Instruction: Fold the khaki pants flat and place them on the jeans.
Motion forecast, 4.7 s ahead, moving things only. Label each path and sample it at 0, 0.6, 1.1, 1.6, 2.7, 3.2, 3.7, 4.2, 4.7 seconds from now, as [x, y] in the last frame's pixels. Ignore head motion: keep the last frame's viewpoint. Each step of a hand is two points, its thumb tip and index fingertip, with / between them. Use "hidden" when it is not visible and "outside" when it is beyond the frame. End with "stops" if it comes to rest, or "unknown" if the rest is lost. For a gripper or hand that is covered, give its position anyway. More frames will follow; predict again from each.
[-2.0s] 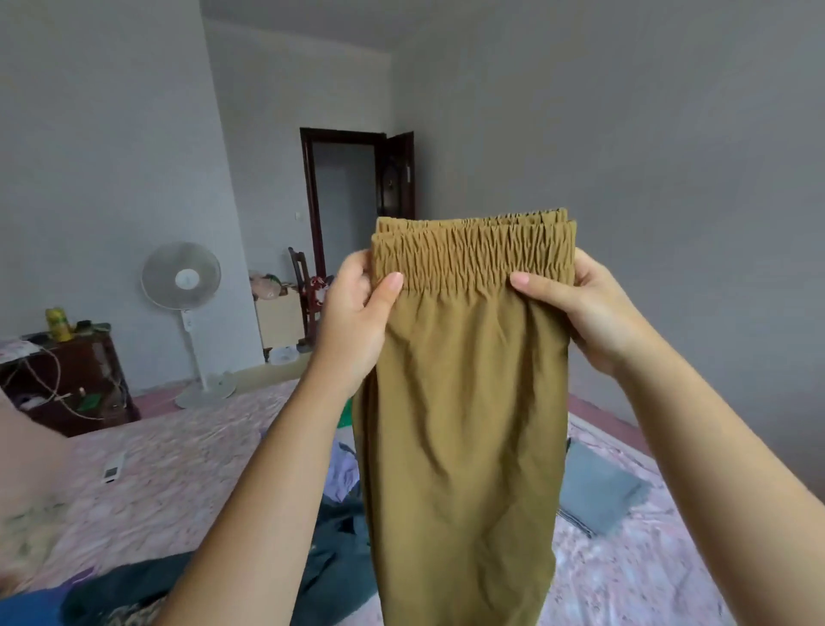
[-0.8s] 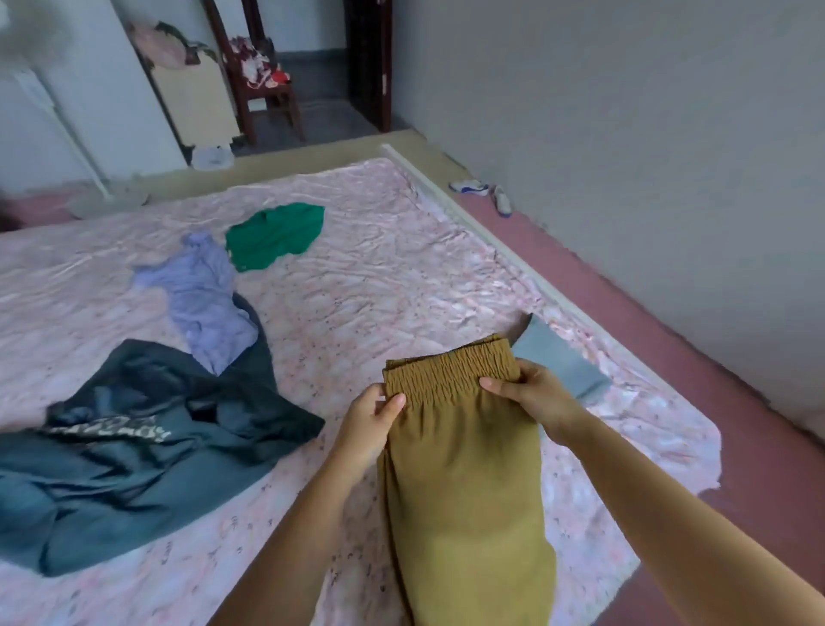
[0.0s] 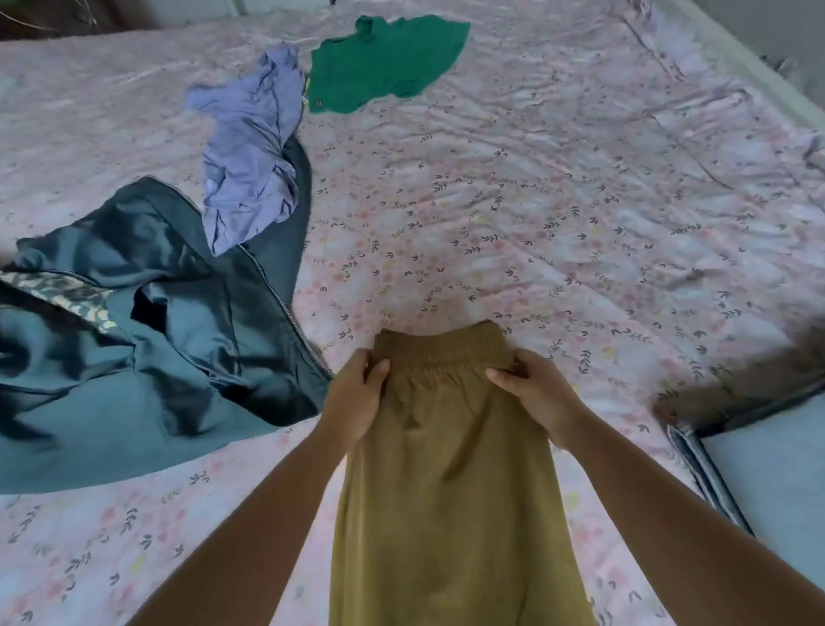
khaki pants: [451, 484] [450, 453] [455, 531] [464, 592] outside outside outside outside outside
left hand: [384, 355]/[385, 357] [369, 357]/[360, 363] [373, 543]/[354, 520] [353, 551]/[352, 529] [351, 559]/[349, 537] outside outside outside outside
right hand: [485, 366]/[483, 356] [488, 341]/[491, 336] [550, 586]/[563, 553] [600, 623]/outside [613, 615]/outside outside outside outside outside

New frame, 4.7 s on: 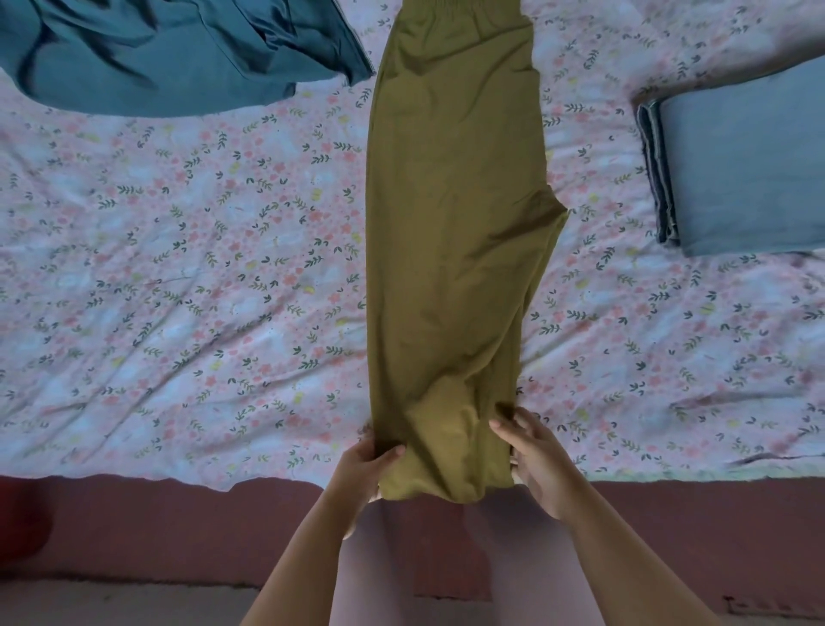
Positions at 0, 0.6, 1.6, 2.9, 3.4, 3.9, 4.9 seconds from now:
khaki pants: [455, 245] [456, 275] [455, 166] [455, 174] [453, 172] [455, 183] [455, 196]
left hand: [406, 446]/[406, 438] [403, 514]/[412, 495] [392, 241]/[388, 236] [421, 142]/[416, 140] [402, 171]/[381, 163] [380, 330]/[370, 323] [359, 279]/[364, 278]
right hand: [483, 421]/[480, 410] [505, 517]/[493, 459] [507, 222]/[507, 227] [500, 152]/[504, 157] [502, 169]/[523, 157] [502, 325]/[517, 328] [557, 261]/[559, 261]

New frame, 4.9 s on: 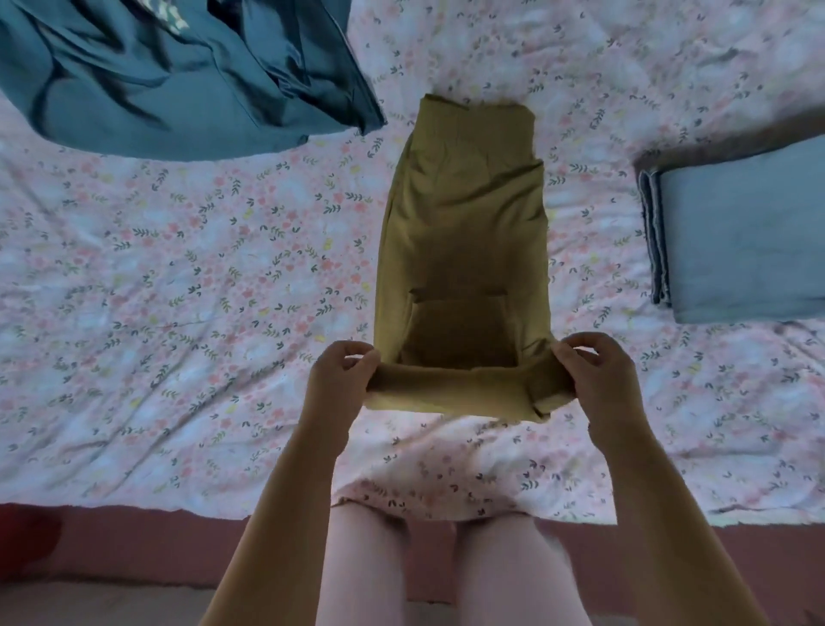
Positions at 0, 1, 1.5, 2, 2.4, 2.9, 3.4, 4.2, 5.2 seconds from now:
khaki pants: [464, 271] [473, 216] [475, 208] [475, 208] [474, 209] [479, 211] [758, 480] hidden hidden
left hand: [373, 349]/[377, 347] [400, 111]/[396, 98] [454, 159]/[454, 126] [432, 229]/[427, 211] [411, 211]/[404, 185] [430, 212]/[437, 152] [633, 366]/[747, 255] unknown
right hand: [557, 339]/[559, 337] [554, 127]/[557, 115] [492, 178]/[504, 144] [476, 255]/[481, 226] [524, 221]/[542, 195] [516, 233]/[539, 177] outside unknown

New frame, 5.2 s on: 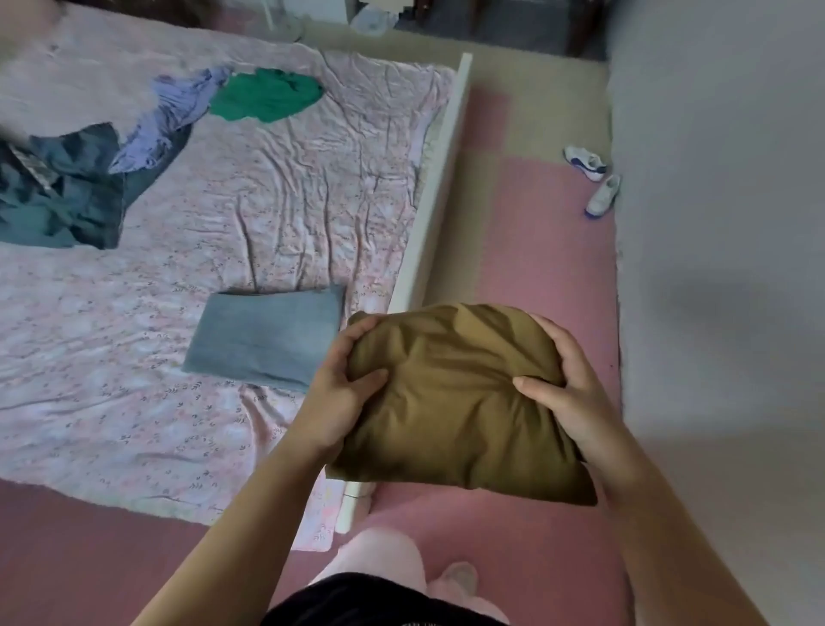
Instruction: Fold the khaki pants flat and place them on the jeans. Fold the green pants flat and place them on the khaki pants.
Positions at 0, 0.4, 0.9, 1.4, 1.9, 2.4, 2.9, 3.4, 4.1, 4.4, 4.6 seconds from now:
khaki pants: [460, 400] [374, 297] [301, 284] [225, 301] [262, 333] [283, 336] [279, 335] [266, 341] stops
left hand: [388, 371]/[385, 318] [313, 303]/[291, 268] [260, 308]/[224, 291] [189, 322]/[153, 306] [274, 359]/[249, 375] [299, 366]/[279, 372] [246, 366]/[213, 365] [250, 368]/[220, 382] [255, 273]/[240, 278] [281, 218]/[266, 213] [303, 164]/[293, 170]
right hand: [508, 381]/[520, 315] [400, 263]/[386, 217] [308, 248]/[277, 226] [234, 273]/[207, 259] [285, 310]/[274, 294] [313, 308]/[291, 294] [260, 309]/[239, 291] [266, 298]/[249, 281] [316, 205]/[314, 208] [361, 155]/[355, 152] [392, 127]/[386, 124]

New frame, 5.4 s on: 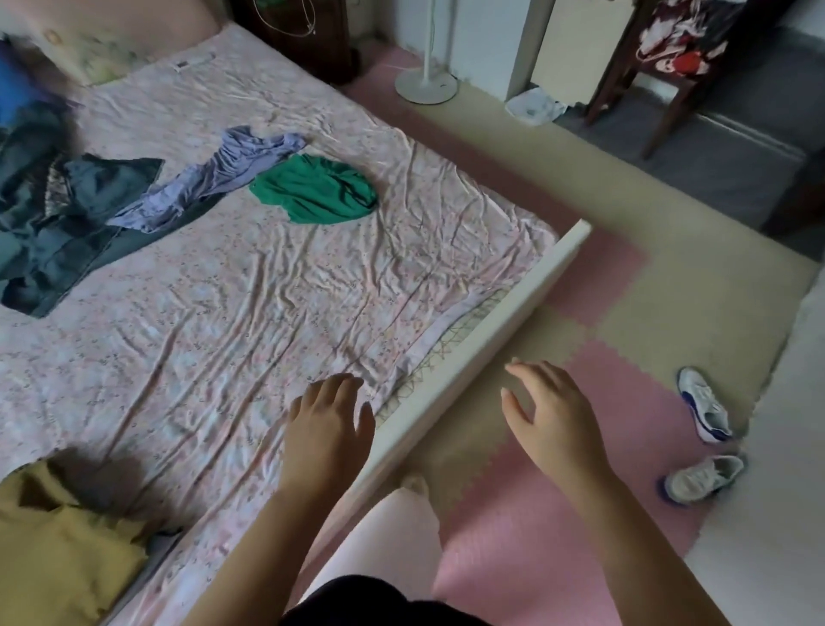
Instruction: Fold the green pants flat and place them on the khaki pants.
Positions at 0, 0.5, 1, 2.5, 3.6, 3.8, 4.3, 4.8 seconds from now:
green pants: [316, 190] [316, 190] [316, 190] [316, 190] [415, 168] [401, 105] [385, 5] [370, 14]
left hand: [365, 406]/[356, 393] [393, 230]/[381, 228] [373, 188]/[360, 198] [372, 221]/[356, 213] [393, 132]/[367, 115] [390, 55]/[347, 33] outside [359, 27]/[356, 6]
right hand: [508, 387]/[508, 373] [489, 228]/[486, 217] [422, 169]/[417, 168] [410, 201]/[408, 193] [420, 92]/[416, 95] outside outside outside

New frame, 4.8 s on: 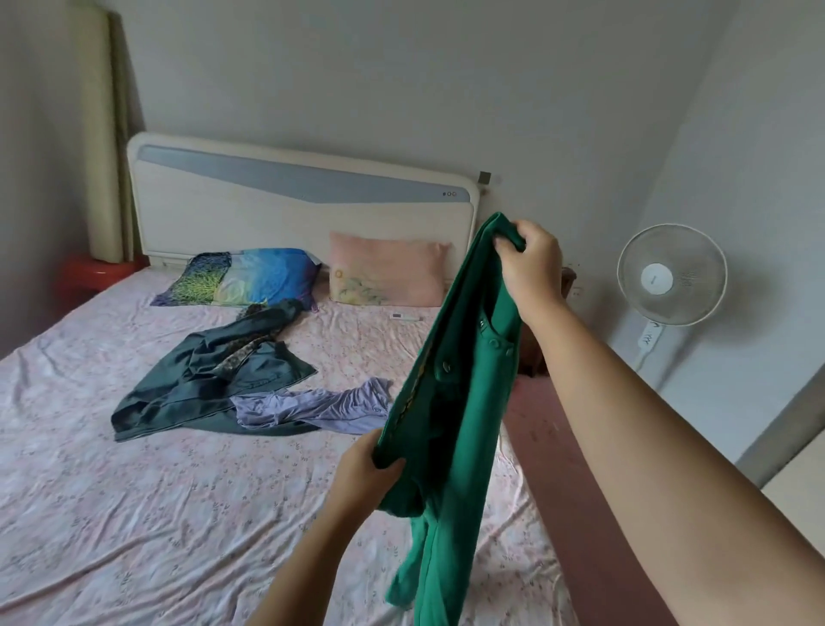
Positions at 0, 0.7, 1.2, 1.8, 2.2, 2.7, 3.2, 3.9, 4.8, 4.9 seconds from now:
green pants: [458, 426] [383, 402] [320, 420] [167, 528] [68, 503] [78, 467] [121, 394] [125, 509] outside outside
left hand: [397, 460]/[400, 445] [283, 251]/[279, 247] [134, 272]/[127, 295] [133, 389]/[143, 382] [34, 369]/[64, 371] outside outside outside/[1, 370] [169, 573]/[169, 576] [180, 572]/[178, 573]
right hand: [498, 233]/[495, 229] [533, 283]/[535, 283] [455, 296]/[464, 313] [156, 370]/[159, 385] [40, 383]/[46, 354] [107, 380]/[208, 339] [117, 229]/[122, 198] [90, 447]/[165, 386] [244, 573]/[253, 568] [251, 565]/[260, 561]

